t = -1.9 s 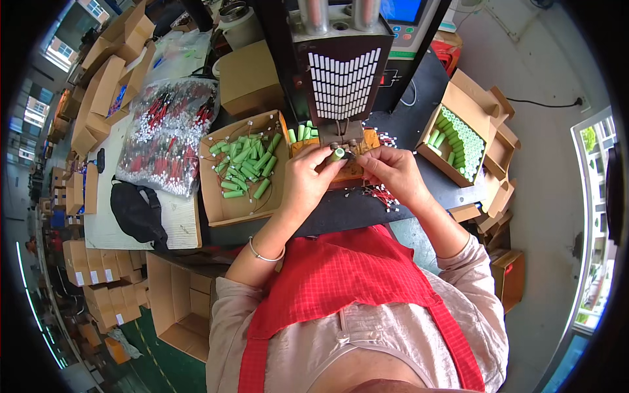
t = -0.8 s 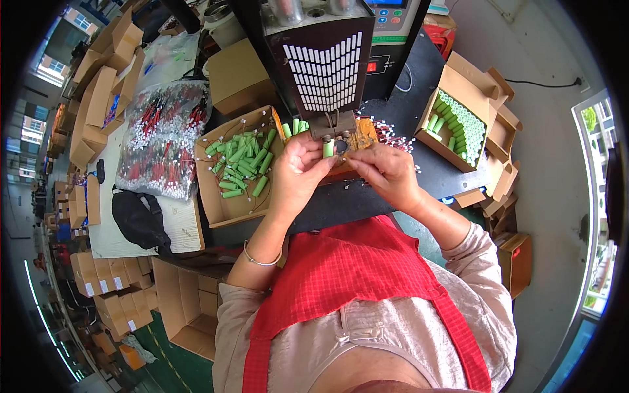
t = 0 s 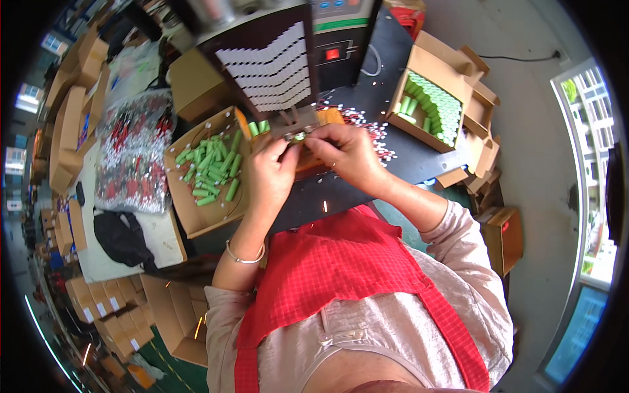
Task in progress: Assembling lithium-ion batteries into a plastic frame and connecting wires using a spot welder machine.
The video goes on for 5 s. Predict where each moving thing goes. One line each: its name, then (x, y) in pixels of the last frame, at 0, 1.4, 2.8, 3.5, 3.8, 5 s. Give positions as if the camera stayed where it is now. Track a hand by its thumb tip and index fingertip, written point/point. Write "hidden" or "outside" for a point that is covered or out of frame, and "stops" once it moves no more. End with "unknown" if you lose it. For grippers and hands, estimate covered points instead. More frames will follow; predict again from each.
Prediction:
bunch of green battery cells: hidden hidden (311, 174) (290, 153) (295, 152) (268, 165)
red and black connector wire: hidden hidden hidden (321, 157) (319, 153) (327, 182)
left hand: (296, 146)/(294, 138) (362, 172)/(369, 166) (332, 173)/(337, 162) (302, 152)/(291, 138) (302, 153)/(295, 134) (280, 163)/(286, 149)
right hand: (311, 141)/(309, 139) (407, 84)/(411, 79) (384, 157)/(381, 163) (325, 145)/(326, 154) (316, 137)/(315, 152) (338, 192)/(331, 180)

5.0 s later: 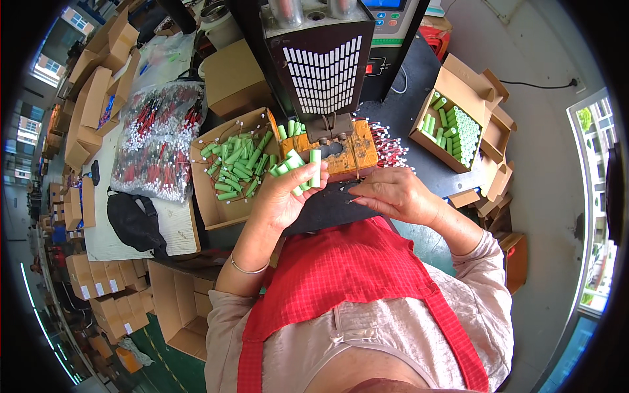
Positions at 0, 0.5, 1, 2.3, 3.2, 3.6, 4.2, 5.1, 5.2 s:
bunch of green battery cells: (297, 168) (317, 159) (314, 160) (295, 171) (319, 156) (321, 152) (302, 162) (316, 155) (314, 154)
red and black connector wire: (352, 191) (344, 166) (345, 170) hidden hidden hidden hidden hidden hidden
red and black connector wire: hidden hidden hidden (409, 137) (354, 165) (351, 159) (353, 177) (342, 155) (342, 154)
left hand: (310, 167)/(315, 155) (328, 156)/(322, 144) (328, 154)/(319, 145) (315, 168)/(312, 157) (332, 158)/(322, 144) (334, 156)/(326, 142) (320, 168)/(320, 151) (329, 154)/(324, 144) (328, 155)/(323, 144)
right hand: (361, 201)/(356, 189) (346, 147)/(347, 159) (341, 149)/(338, 150) (417, 149)/(420, 152) (361, 169)/(364, 167) (358, 160)/(361, 157) (364, 178)/(365, 172) (352, 155)/(346, 144) (352, 155)/(347, 144)

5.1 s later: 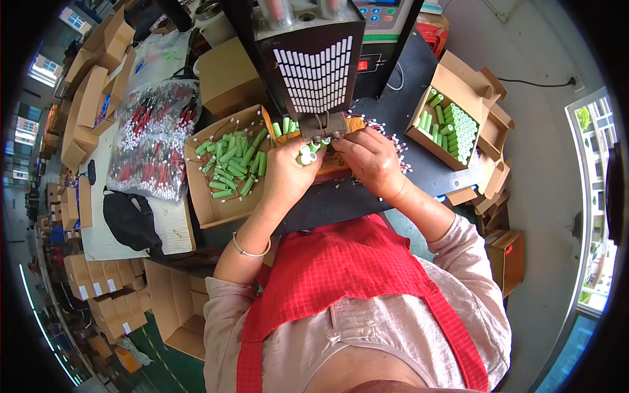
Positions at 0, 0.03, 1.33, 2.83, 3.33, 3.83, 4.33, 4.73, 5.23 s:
bunch of green battery cells: (310, 152) (308, 152) (315, 162) (317, 150) (301, 163) (286, 164) (308, 151) (294, 153) (295, 156)
red and black connector wire: hidden hidden (412, 124) (337, 166) (325, 184) (343, 171) (334, 155) (329, 145) hidden
left hand: (323, 152)/(317, 141) (322, 153)/(316, 142) (339, 164)/(334, 148) (325, 149)/(321, 139) (318, 157)/(311, 144) (311, 169)/(306, 150) (320, 152)/(319, 140) (304, 150)/(298, 140) (309, 151)/(302, 143)
right hand: (346, 152)/(340, 142) (346, 153)/(341, 142) (423, 138)/(425, 144) (339, 136)/(337, 146) (363, 166)/(349, 159) (356, 153)/(351, 160) (333, 145)/(329, 152) (350, 131)/(343, 140) (406, 157)/(404, 150)

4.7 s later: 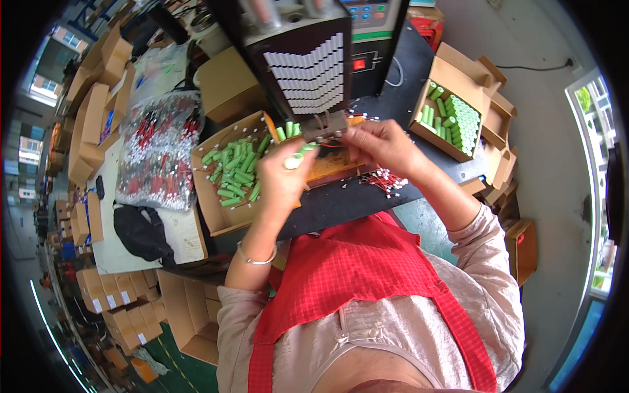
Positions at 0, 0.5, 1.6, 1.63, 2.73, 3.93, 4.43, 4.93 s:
bunch of green battery cells: (299, 156) (299, 159) (319, 151) (319, 152) (315, 153) (287, 162) (321, 149) (323, 151)
red and black connector wire: hidden (402, 146) (355, 157) (355, 158) (340, 161) hidden hidden hidden
red and black connector wire: hidden hidden hidden hidden hidden (422, 119) (358, 156) (356, 153)
left hand: (308, 152)/(302, 143) (314, 153)/(305, 146) (332, 152)/(324, 147) (333, 151)/(325, 146) (326, 153)/(322, 143) (305, 161)/(302, 146) (332, 153)/(326, 142) (335, 152)/(328, 143)
right hand: (351, 130)/(345, 139) (411, 152)/(408, 145) (369, 170)/(371, 169) (369, 170)/(371, 169) (344, 150)/(345, 154) (418, 134)/(417, 134) (372, 163)/(374, 158) (371, 162)/(372, 157)

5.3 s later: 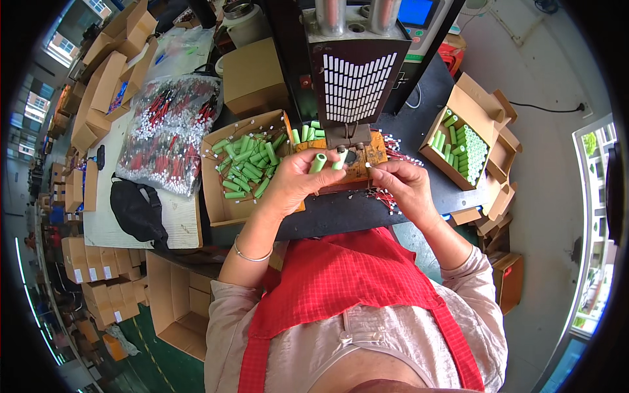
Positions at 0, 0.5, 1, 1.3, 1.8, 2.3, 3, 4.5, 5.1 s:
bunch of green battery cells: (327, 162) (332, 158) (256, 149) (268, 160) (328, 157) (343, 154) (338, 161) (341, 155) hidden
red and black connector wire: (368, 173) (355, 167) hidden hidden hidden hidden hidden hidden hidden
red and black connector wire: hidden hidden hidden (409, 173) (418, 151) (388, 145) (380, 168) (366, 163) hidden
left hand: (337, 171)/(339, 163) (340, 162)/(340, 150) (266, 145)/(262, 131) (278, 159)/(276, 146) (334, 163)/(329, 148) (344, 165)/(342, 148) (341, 170)/(338, 156) (337, 161)/(337, 149) (365, 204)/(372, 198)
right hand: (376, 173)/(374, 175) (354, 158)/(354, 162) (417, 155)/(418, 150) (414, 184)/(412, 177) (422, 151)/(418, 150) (361, 153)/(359, 151) (382, 175)/(382, 162) (358, 163)/(360, 152) (462, 155)/(457, 152)

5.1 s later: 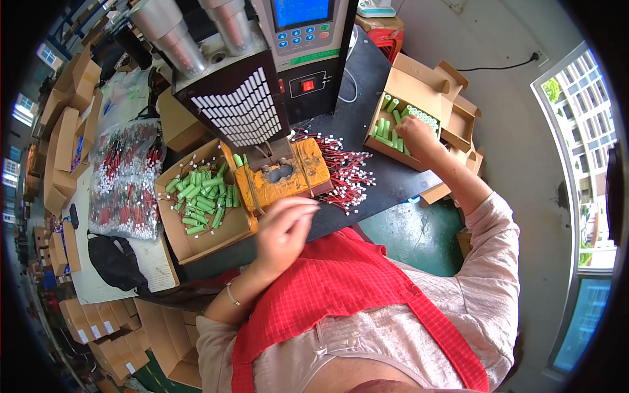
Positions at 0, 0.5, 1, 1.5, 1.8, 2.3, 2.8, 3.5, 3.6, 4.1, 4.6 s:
bunch of green battery cells: hidden (358, 178) (375, 173) (363, 181) (361, 179) (363, 203) (338, 220) (295, 204) (290, 202) (268, 182) (251, 204)
red and black connector wire: hidden hidden hidden hidden hidden hidden (361, 154) (328, 204) (322, 197) (295, 183) (295, 183)
left hand: (309, 214)/(314, 207) (369, 171)/(370, 173) (370, 161)/(380, 159) (379, 180)/(377, 176) (374, 175)/(375, 170) (363, 190)/(369, 185) (348, 219)/(348, 209) (313, 207)/(315, 192) (307, 203)/(307, 189) (279, 179)/(271, 168) (267, 193)/(270, 185)
right hand: (410, 136)/(404, 135) (389, 131)/(380, 126) (394, 161)/(380, 147) (378, 138)/(380, 134) (389, 140)/(396, 132) (389, 199)/(375, 184) (370, 162)/(369, 161) (334, 219)/(323, 203) (322, 202)/(316, 196) (297, 172)/(299, 178) (297, 180)/(296, 180)

